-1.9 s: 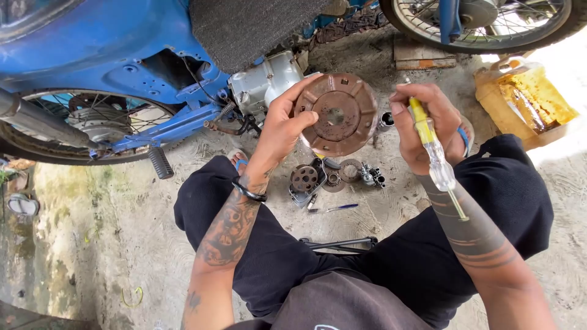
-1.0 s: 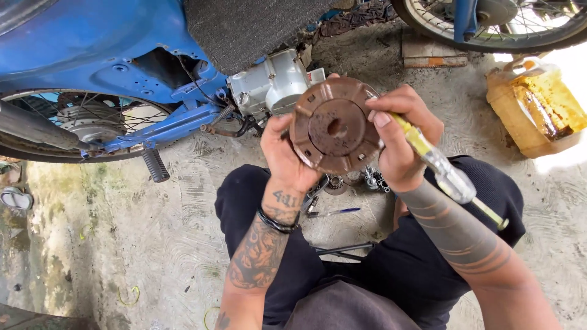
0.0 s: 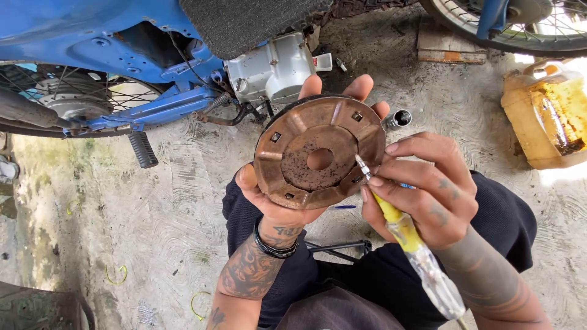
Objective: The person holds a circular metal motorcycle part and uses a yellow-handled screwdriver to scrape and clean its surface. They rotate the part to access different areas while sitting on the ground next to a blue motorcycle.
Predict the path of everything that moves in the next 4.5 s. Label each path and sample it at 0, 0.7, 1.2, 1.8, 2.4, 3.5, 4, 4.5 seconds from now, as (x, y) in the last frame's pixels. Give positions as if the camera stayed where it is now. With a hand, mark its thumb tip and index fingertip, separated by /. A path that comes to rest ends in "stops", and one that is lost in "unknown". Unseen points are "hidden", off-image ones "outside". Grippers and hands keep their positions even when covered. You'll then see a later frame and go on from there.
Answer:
round rusty metal clutch plate: (319, 153) (324, 134) (330, 140) (338, 144) (343, 148) (343, 146) (336, 145) (343, 146)
yellow and clear screwdriver: (413, 246) (388, 220) (400, 228) (409, 231) (418, 230) stops
left hand: (249, 174)/(315, 87) (265, 161)/(317, 77) (269, 170)/(324, 83) (276, 172)/(333, 86) (284, 179)/(338, 89) (291, 178)/(333, 87) (283, 178)/(324, 87) (291, 185)/(332, 90)
right hand: (366, 182)/(375, 186) (357, 167)/(361, 167) (362, 175)/(369, 174) (368, 172)/(375, 170) (372, 166)/(383, 168) (375, 159)/(387, 162) (370, 165)/(381, 168) (370, 163)/(383, 164)

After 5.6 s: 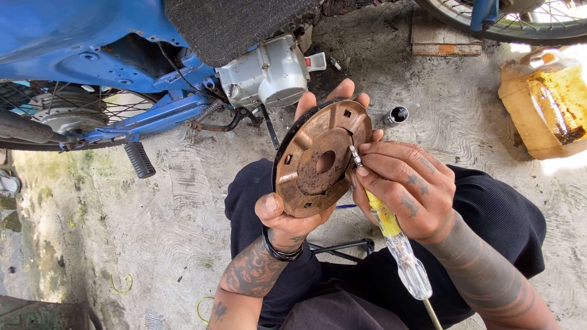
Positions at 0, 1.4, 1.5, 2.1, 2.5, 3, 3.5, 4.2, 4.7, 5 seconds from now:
round rusty metal clutch plate: (324, 159) (334, 167) (335, 167) (328, 160) (318, 154) (321, 155) (322, 151) stops
yellow and clear screwdriver: (394, 237) (435, 241) (438, 242) (422, 245) (385, 246) (396, 240) (397, 243) (399, 239) stops
left hand: (281, 199)/(311, 101) (295, 225)/(310, 128) (294, 224)/(309, 129) (277, 213)/(294, 115) (272, 203)/(287, 102) (278, 194)/(296, 102) (283, 186)/(299, 96) (284, 192)/(304, 98) stops
right hand: (357, 171)/(363, 176) (374, 165)/(383, 182) (375, 166)/(385, 183) (358, 180)/(373, 189) (345, 193)/(350, 186) (351, 173)/(356, 172) (348, 177)/(356, 180) (351, 171)/(359, 173) stops

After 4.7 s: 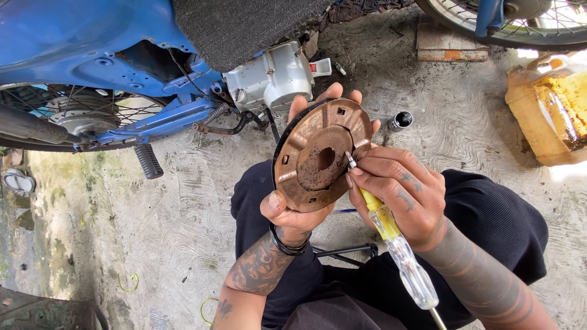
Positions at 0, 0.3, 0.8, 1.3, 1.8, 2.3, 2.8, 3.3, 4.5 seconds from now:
round rusty metal clutch plate: (323, 154) (322, 153) (320, 154) (322, 154) (320, 155) (320, 157) (319, 158) (315, 153) (309, 149)
yellow and clear screwdriver: (393, 239) (391, 238) (391, 242) (389, 240) (391, 241) (389, 238) (387, 239) stops
left hand: (282, 194)/(302, 106) (280, 191)/(302, 103) (281, 194)/(298, 105) (284, 192)/(299, 104) (283, 201)/(295, 107) (287, 205)/(298, 111) (285, 203)/(297, 110) (283, 195)/(295, 104) (274, 185)/(286, 99)
right hand: (349, 170)/(356, 175) (348, 171)/(353, 172) (348, 179)/(352, 179) (345, 173)/(355, 175) (346, 175)/(356, 178) (343, 172)/(356, 174) (349, 178)/(355, 175) (340, 181)/(349, 180) (331, 181)/(344, 187)

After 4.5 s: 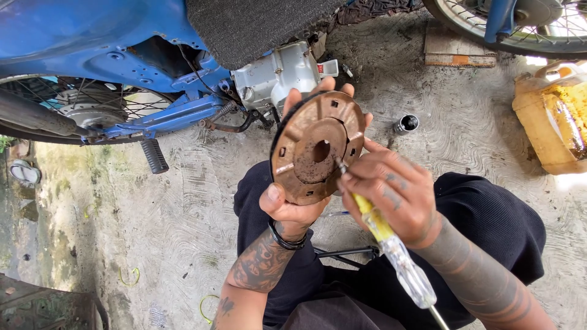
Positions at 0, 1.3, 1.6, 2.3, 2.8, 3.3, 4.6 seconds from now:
round rusty metal clutch plate: (318, 148) (324, 154) (326, 152) (329, 155) (325, 159) (329, 158) (330, 160)
yellow and clear screwdriver: (389, 241) (389, 242) (391, 238) (407, 240) (408, 244) (407, 244) (402, 245)
left hand: (282, 182)/(297, 98) (288, 197)/(302, 108) (292, 191)/(310, 103) (296, 199)/(315, 106) (290, 202)/(310, 113) (291, 202)/(312, 113) (286, 203)/(304, 116)
right hand: (338, 180)/(350, 187) (343, 173)/(354, 184) (345, 175)/(355, 179) (350, 175)/(358, 176) (347, 185)/(360, 190) (350, 180)/(361, 184) (351, 188)/(359, 187)

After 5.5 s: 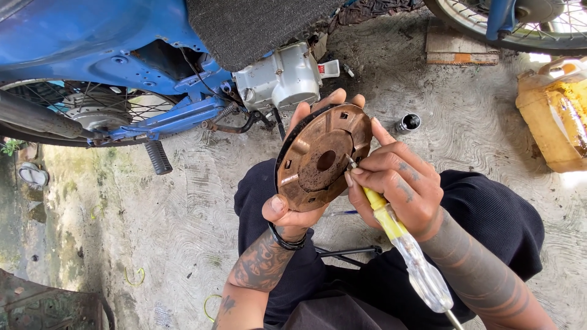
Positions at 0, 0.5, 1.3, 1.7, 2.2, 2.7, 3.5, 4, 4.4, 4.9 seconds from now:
round rusty metal clutch plate: (324, 157) (326, 161) (328, 161) (328, 161) (330, 162) (331, 165) (321, 143) (327, 151) (330, 173) (349, 150)
yellow and clear screwdriver: (401, 240) (399, 246) (400, 246) (400, 242) (403, 239) (401, 243) (460, 227) (566, 130) (574, 165) (558, 238)
left hand: (285, 197)/(302, 112) (288, 205)/(305, 118) (296, 207)/(311, 119) (294, 206)/(312, 115) (294, 206)/(314, 115) (298, 212)/(316, 120) (265, 153)/(312, 82) (266, 143)/(339, 90) (263, 158)/(347, 114) (293, 133)/(370, 97)
right hand: (349, 179)/(358, 179) (346, 183)/(357, 189) (346, 185)/(356, 187) (346, 176)/(357, 179) (350, 172)/(363, 177) (348, 175)/(361, 180) (379, 156)/(400, 165) (546, 124)/(547, 117) (568, 175)/(574, 153) (467, 182)/(486, 184)

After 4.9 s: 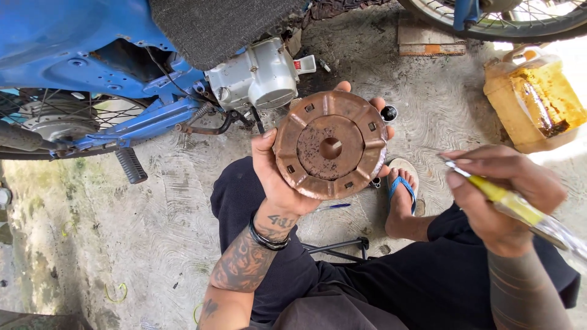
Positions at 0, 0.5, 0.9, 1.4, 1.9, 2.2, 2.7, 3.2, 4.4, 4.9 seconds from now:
round rusty metal clutch plate: (330, 146) (341, 150) (335, 144) (334, 147) (339, 147) stops
yellow and clear screwdriver: (534, 218) (483, 232) (455, 235) (418, 242) (413, 244) (417, 249) (401, 253) (389, 251) (391, 246) (394, 247)
left hand: (272, 132)/(348, 90) (280, 119)/(341, 106) (276, 119)/(320, 103) (275, 132)/(323, 115) (277, 118)/(354, 124) (284, 140)/(348, 123) (275, 129)/(357, 138) (278, 132)/(343, 125) (279, 147)/(343, 134) (275, 147)/(337, 137)
right hand: (447, 169)/(464, 170) (386, 186)/(398, 180) (379, 182)/(387, 179) (365, 183)/(369, 184) (362, 184)/(369, 189) (366, 186)/(373, 191) (360, 201)/(366, 202) (354, 198)/(354, 198) (357, 188)/(360, 190) (362, 191)/(360, 189)

